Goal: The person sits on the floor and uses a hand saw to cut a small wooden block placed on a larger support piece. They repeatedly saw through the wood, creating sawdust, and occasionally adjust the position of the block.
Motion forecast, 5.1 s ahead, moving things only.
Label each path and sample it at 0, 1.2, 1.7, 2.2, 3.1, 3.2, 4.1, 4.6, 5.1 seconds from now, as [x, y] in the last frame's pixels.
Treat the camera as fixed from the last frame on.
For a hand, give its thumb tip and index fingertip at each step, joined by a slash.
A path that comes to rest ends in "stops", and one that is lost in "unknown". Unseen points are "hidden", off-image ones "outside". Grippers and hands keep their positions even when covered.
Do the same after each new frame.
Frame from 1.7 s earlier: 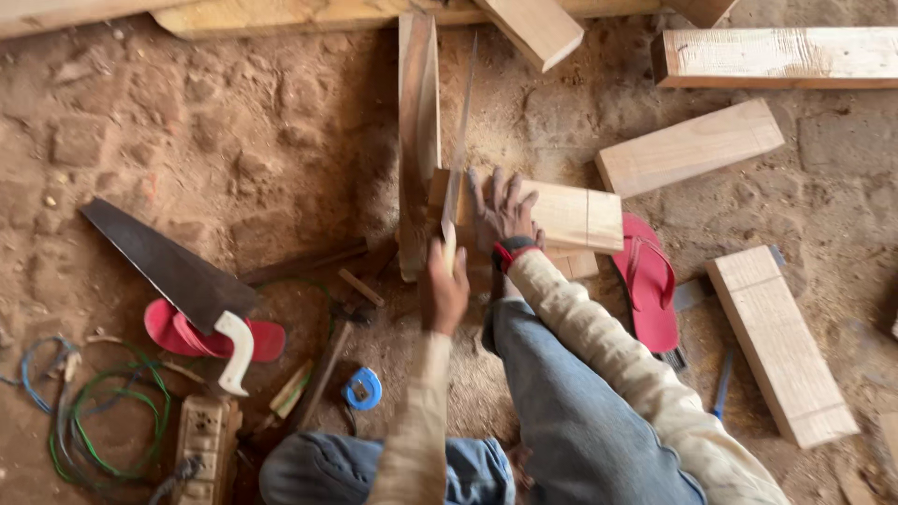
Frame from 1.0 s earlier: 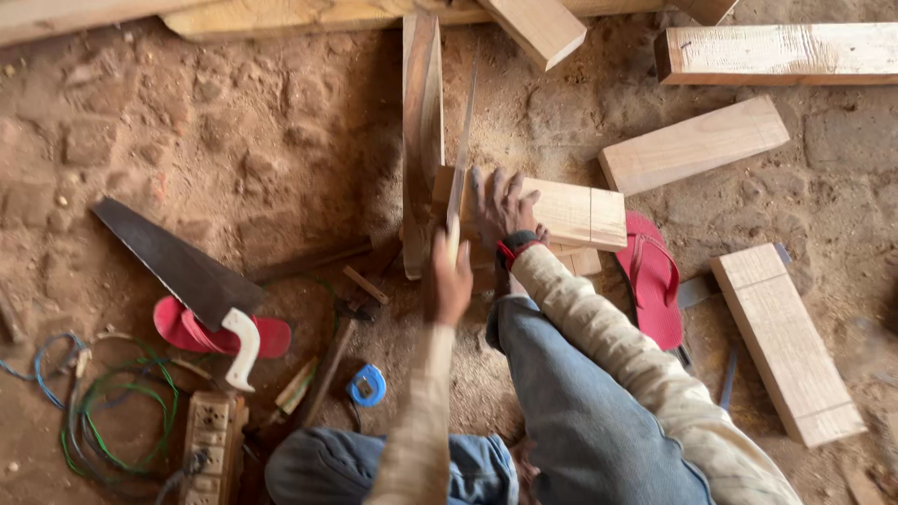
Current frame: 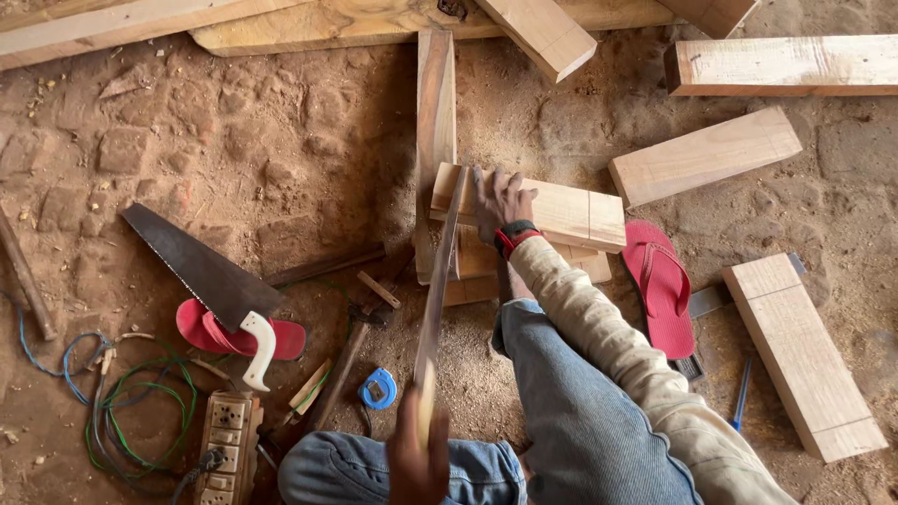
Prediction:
hand saw with pale wooden handle: [436, 295] [447, 258] [460, 190] [447, 284] [460, 199] [459, 190] [452, 234] [456, 213] [442, 302]
left hand: [439, 402]/[418, 369] [449, 357]/[436, 332] [469, 241]/[453, 216] [456, 363]/[438, 331] [467, 257]/[454, 233] [468, 246]/[455, 219] [463, 325]/[442, 296] [463, 280]/[444, 250] [445, 429]/[418, 393]

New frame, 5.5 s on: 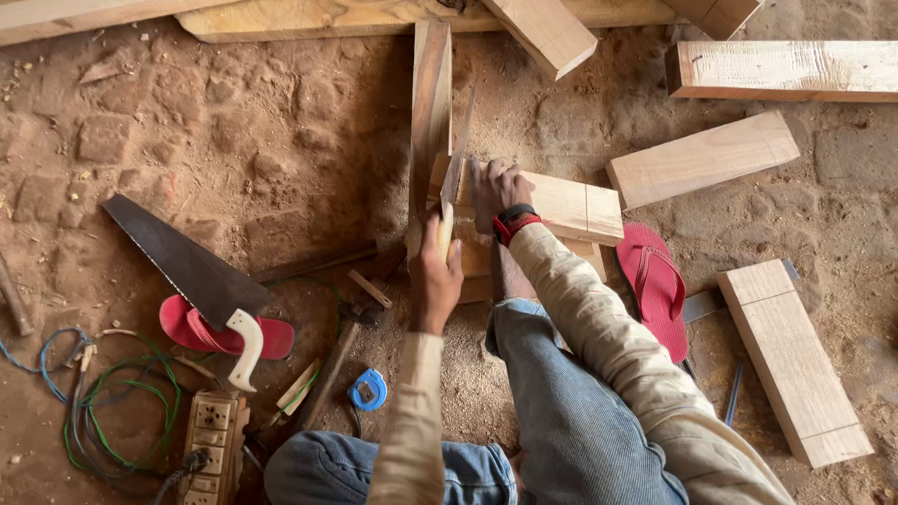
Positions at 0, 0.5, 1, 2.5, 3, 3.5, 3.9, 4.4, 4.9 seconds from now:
hand saw with pale wooden handle: [453, 175] [432, 293] [436, 273] [413, 354] [347, 350] [277, 345] [319, 327] [393, 300] [443, 295]
small wooden block with pencil lines: [526, 199] [527, 198] [527, 198] [533, 189] [530, 193] [535, 204] [540, 228] [533, 196] [531, 195]
left hand: [458, 244]/[441, 214] [433, 401]/[409, 371] [439, 384]/[415, 357] [331, 475]/[291, 443] unknown
right hand: [481, 209]/[479, 155] [489, 210]/[481, 154] [485, 211]/[479, 153] [484, 205]/[483, 156] [475, 220]/[480, 148] [476, 221]/[498, 166] [484, 237]/[502, 205] [482, 221]/[492, 151] [492, 213]/[490, 154]

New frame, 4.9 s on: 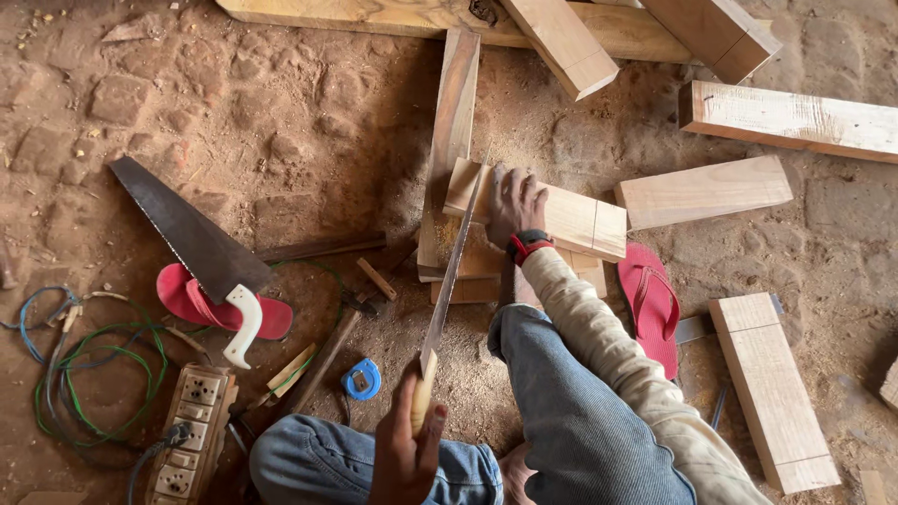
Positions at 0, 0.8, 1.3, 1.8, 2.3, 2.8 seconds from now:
hand saw with pale wooden handle: [446, 292] [464, 224] [460, 233] [437, 312] [361, 313] [233, 331]
small wooden block with pencil lines: [536, 209] [534, 215] [535, 212] [535, 209] [524, 207] [532, 231]
left hand: [437, 403]/[416, 359] [462, 292]/[450, 262] [462, 294]/[450, 264] [406, 410]/[392, 369] [204, 276]/[170, 261] [266, 429]/[232, 418]
right hand: [495, 221]/[501, 164] [494, 217]/[498, 165] [494, 201]/[494, 158] [495, 215]/[496, 164] [490, 179]/[488, 153] [498, 226]/[505, 210]

